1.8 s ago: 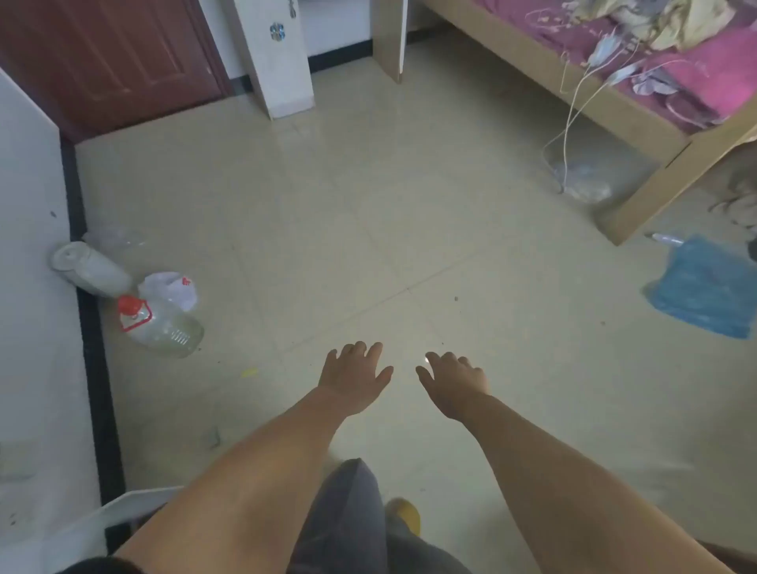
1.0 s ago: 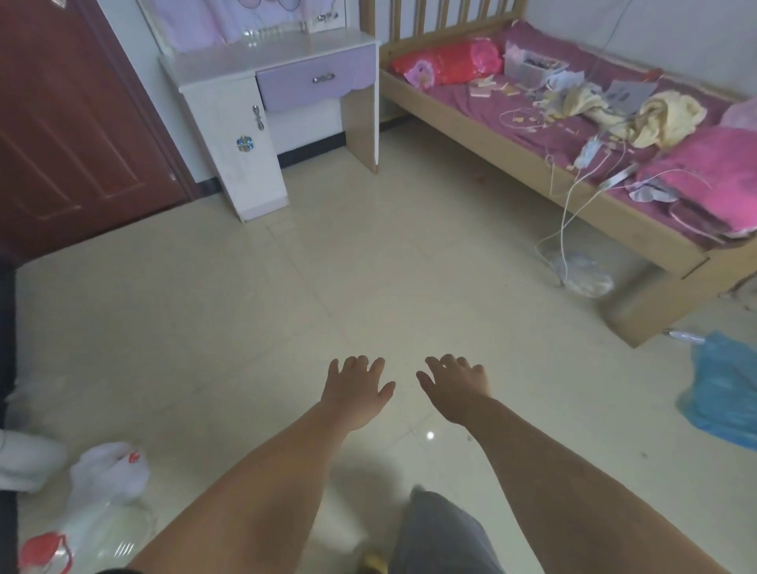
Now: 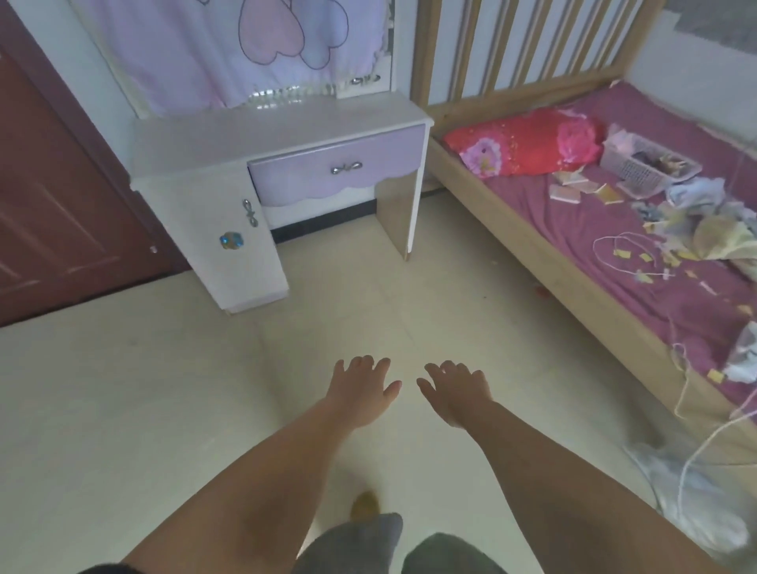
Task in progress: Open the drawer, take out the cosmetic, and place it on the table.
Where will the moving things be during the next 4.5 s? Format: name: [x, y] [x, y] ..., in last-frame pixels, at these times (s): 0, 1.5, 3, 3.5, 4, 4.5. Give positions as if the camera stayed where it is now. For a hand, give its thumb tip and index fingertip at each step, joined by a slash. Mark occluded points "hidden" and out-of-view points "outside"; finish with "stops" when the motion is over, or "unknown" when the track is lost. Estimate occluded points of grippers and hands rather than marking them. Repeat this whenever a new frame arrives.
purple-front drawer: [341, 167] [344, 160] [358, 175] stops
pink stick with black ends: hidden hidden [398, 154] [399, 151] [399, 149] [382, 116]
pink stick with black ends: hidden hidden [403, 174] [403, 174] [408, 149] [387, 115]
left hand: [396, 379]/[383, 359] [337, 172]/[340, 174] [399, 159]/[404, 160] [392, 178]/[392, 178] [395, 145]/[395, 142] [377, 105]/[376, 109]
right hand: [421, 377]/[427, 366] [358, 168]/[355, 176] [412, 155]/[407, 155] [406, 174]/[400, 176] [404, 142]/[405, 140] [382, 102]/[383, 106]

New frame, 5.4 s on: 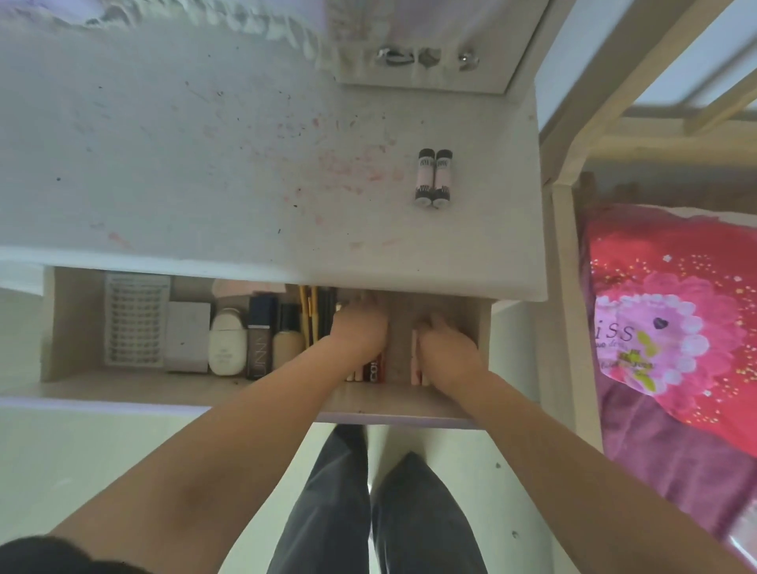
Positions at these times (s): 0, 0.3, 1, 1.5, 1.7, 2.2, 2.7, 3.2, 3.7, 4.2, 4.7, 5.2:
red makeup pencil: [382, 367] [382, 357] [405, 190] [398, 175] stops
slim pink tube: [415, 357] [415, 362] [461, 185] [448, 173] stops
dark red lettered makeup pen: [374, 369] [374, 369] [374, 369] [374, 369] [374, 369] [374, 369] [366, 256] [394, 189] [385, 171] stops
beige concealer with black cap: [428, 358] [428, 358] [428, 358] [428, 358] [427, 360] [424, 366] [497, 226] [464, 193] [457, 191] stops
black eyeliner pen: [367, 344] [367, 344] [367, 344] [367, 344] [367, 344] [367, 344] [367, 344] [367, 344] [367, 344] [375, 347] [338, 190] [379, 176]
mauve lip gloss: [442, 357] [442, 357] [442, 357] [442, 357] [442, 357] [442, 357] [442, 357] [442, 357] [456, 322] [474, 280] [496, 225] [480, 198]
left hand: [372, 316]/[373, 290] [376, 318]/[379, 291] [409, 137]/[404, 134] [383, 276]/[388, 277] [375, 335]/[380, 307] [366, 317]/[369, 288] [369, 195]/[381, 160] [399, 122]/[394, 112] [353, 343]/[372, 332] [374, 318]/[376, 296] [340, 137]/[338, 126] [386, 133]/[379, 129]
right hand: [430, 347]/[421, 330] [419, 345]/[420, 346] [467, 140]/[464, 145] [475, 243]/[461, 242] [421, 357]/[411, 340] [432, 354]/[422, 339] [504, 188]/[488, 195] [474, 147]/[466, 152] [438, 349]/[434, 340] [450, 359]/[435, 334] [502, 185]/[496, 187] [485, 157]/[476, 158]

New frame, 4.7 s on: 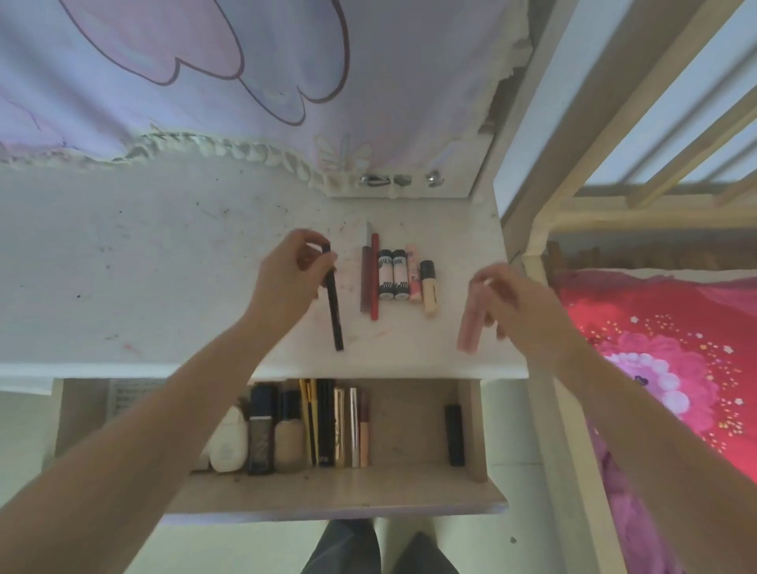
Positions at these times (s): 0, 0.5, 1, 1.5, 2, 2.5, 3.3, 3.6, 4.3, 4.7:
black eyeliner pen: [332, 298] [367, 274] stops
mauve lip gloss: [472, 320] [458, 286] stops
peach makeup tube: [363, 436] [363, 436] [363, 436] [366, 442] [324, 288] [362, 281] stops
navy lipstick case: [454, 434] [454, 434] [468, 373] [480, 322] [490, 279] [476, 279] stops
gold mascara tube: [339, 426] [339, 426] [339, 426] [339, 426] [339, 426] [339, 426] [334, 438] [313, 427] [357, 270] [361, 247]
silver makeup pen: [354, 426] [354, 426] [354, 426] [354, 426] [354, 426] [354, 426] [352, 431] [352, 433] [368, 273] [373, 253]
left hand: [332, 252]/[330, 243] [370, 236]/[365, 232] [354, 427]/[363, 413] [370, 423]/[373, 409] [331, 234]/[331, 234] [359, 241]/[350, 232] [333, 406]/[332, 384] [318, 402]/[319, 375] [340, 226]/[342, 221] [285, 390]/[291, 398]
right hand: [473, 286]/[468, 288] [457, 252]/[450, 252] [450, 470]/[449, 457] [443, 442]/[432, 427] [492, 241]/[488, 246] [485, 245]/[482, 236] [354, 405]/[355, 385] [339, 410]/[343, 395] [351, 218]/[361, 218] [322, 391]/[322, 396]

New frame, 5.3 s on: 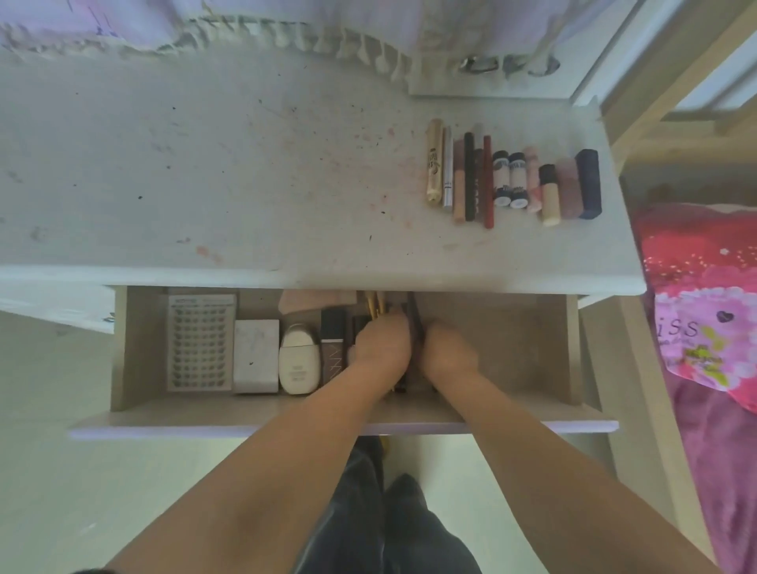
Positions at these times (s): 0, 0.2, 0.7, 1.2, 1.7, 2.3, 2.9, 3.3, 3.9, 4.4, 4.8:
black makeup pencil: [410, 329] [414, 323] [373, 195] [408, 184] [408, 162] stops
long black eyebrow pencil: [415, 320] [441, 323] [436, 180] [416, 161] stops
black makeup pencil: hidden hidden [392, 340] [392, 340] [392, 340] [418, 333] [397, 171] [402, 157] stops
yellow brush with round tip: hidden hidden [384, 340] [384, 340] [384, 340] [390, 372] [358, 103] [375, 156] stops
yellow brush with flat tip: [373, 305] [373, 305] [373, 305] [373, 305] [373, 305] [373, 305] [373, 305] [373, 305] [373, 305] [375, 312] [393, 336]
small black brush with gold band: hidden hidden hidden hidden hidden hidden [378, 339] [378, 339] [387, 334] [391, 331] [421, 329]
left hand: [391, 325]/[391, 318] [401, 334]/[402, 332] [373, 167]/[370, 174] [400, 147]/[387, 175] [377, 332]/[377, 333] [399, 329]/[392, 333] [369, 131]/[357, 160] [376, 180]/[367, 198] [367, 322]/[367, 325] [380, 327]/[380, 330] [384, 331]/[386, 336]
right hand: [422, 334]/[427, 334] [465, 339]/[461, 334] [427, 202]/[431, 195] [424, 165]/[426, 152] [404, 334]/[406, 342] [417, 346]/[423, 345] [397, 146]/[404, 122] [397, 156]/[395, 156] [390, 345]/[387, 345] [402, 347]/[402, 348] [435, 346]/[436, 346]

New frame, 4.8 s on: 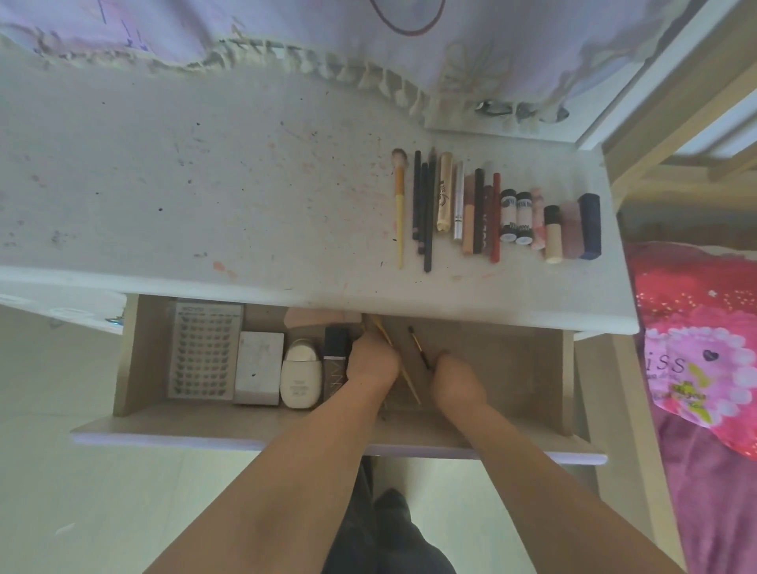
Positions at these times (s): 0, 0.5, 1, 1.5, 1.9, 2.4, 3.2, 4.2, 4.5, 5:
yellow brush with flat tip: [396, 359] [389, 369] [345, 238] [374, 185] stops
small black brush with gold band: [421, 350] [423, 346] [415, 239] [396, 201] [390, 198] stops
thin yellow brush: hidden hidden [376, 371] [376, 371] [376, 371] [383, 391] [396, 255] [359, 204] stops
beige foundation bottle with black cap: [359, 357] [359, 357] [359, 357] [359, 357] [359, 357] [360, 379] [330, 342] [397, 85] stops
dark NARS foundation bottle: [336, 359] [336, 359] [336, 359] [336, 359] [336, 359] [336, 359] [336, 359] [336, 359] [336, 359] [317, 369]
left hand: [385, 351]/[387, 355] [393, 358]/[396, 367] [362, 244]/[362, 247] [376, 186]/[359, 200] [363, 360]/[365, 331] [366, 357]/[362, 323] [339, 358]/[345, 325] [346, 123]/[345, 98] [304, 350]/[311, 350] [308, 361]/[309, 352]
right hand: [434, 368]/[435, 368] [442, 358]/[440, 350] [405, 214]/[410, 200] [394, 164]/[401, 157] [385, 355]/[389, 360] [396, 351]/[397, 342] [387, 221]/[391, 191] [383, 245]/[374, 242] [352, 353]/[353, 320] [331, 353]/[336, 319]

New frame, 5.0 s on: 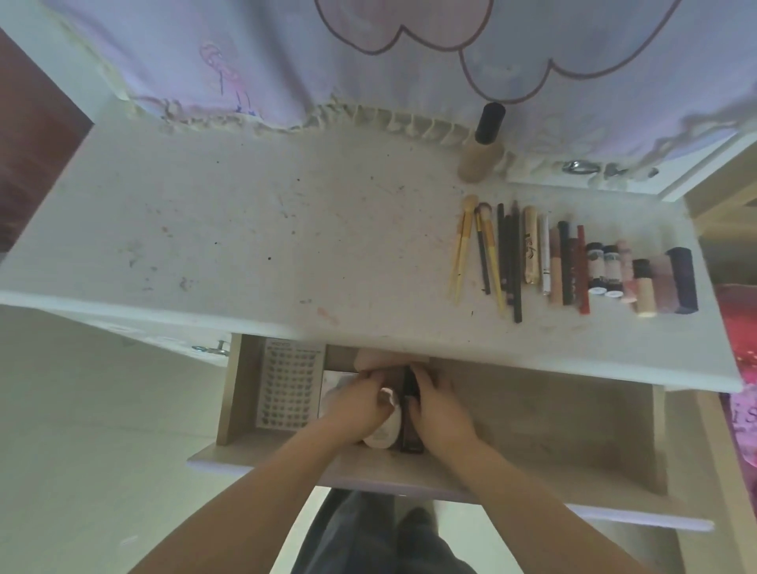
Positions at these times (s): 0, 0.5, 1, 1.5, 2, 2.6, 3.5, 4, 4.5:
dark NARS foundation bottle: [410, 412] [409, 419] [474, 188] [450, 138] [456, 148] stops
white oval bottle: [383, 420] [376, 424] [378, 211] [431, 130] stops
flat peach-pink cosmetic bottle: [386, 360] [386, 360] [386, 360] [386, 360] [386, 360] [401, 394] [423, 167] stops
silver rectangular compact: [335, 389] [335, 389] [335, 389] [335, 389] [335, 389] [351, 411] [403, 237] [419, 247] [419, 247]
left hand: [386, 398]/[384, 389] [375, 422]/[377, 398] [378, 228]/[375, 206] [441, 138]/[436, 129] [340, 375]/[354, 368] [345, 388]/[343, 376] [378, 222]/[373, 224] [320, 284]/[324, 293] [284, 408]/[270, 366]
right hand: [410, 392]/[413, 358] [396, 407]/[404, 373] [469, 204]/[484, 177] [445, 135]/[463, 117] [386, 399]/[374, 388] [415, 412]/[411, 379] [417, 178]/[419, 168] [409, 262]/[400, 235] [311, 389]/[311, 389]

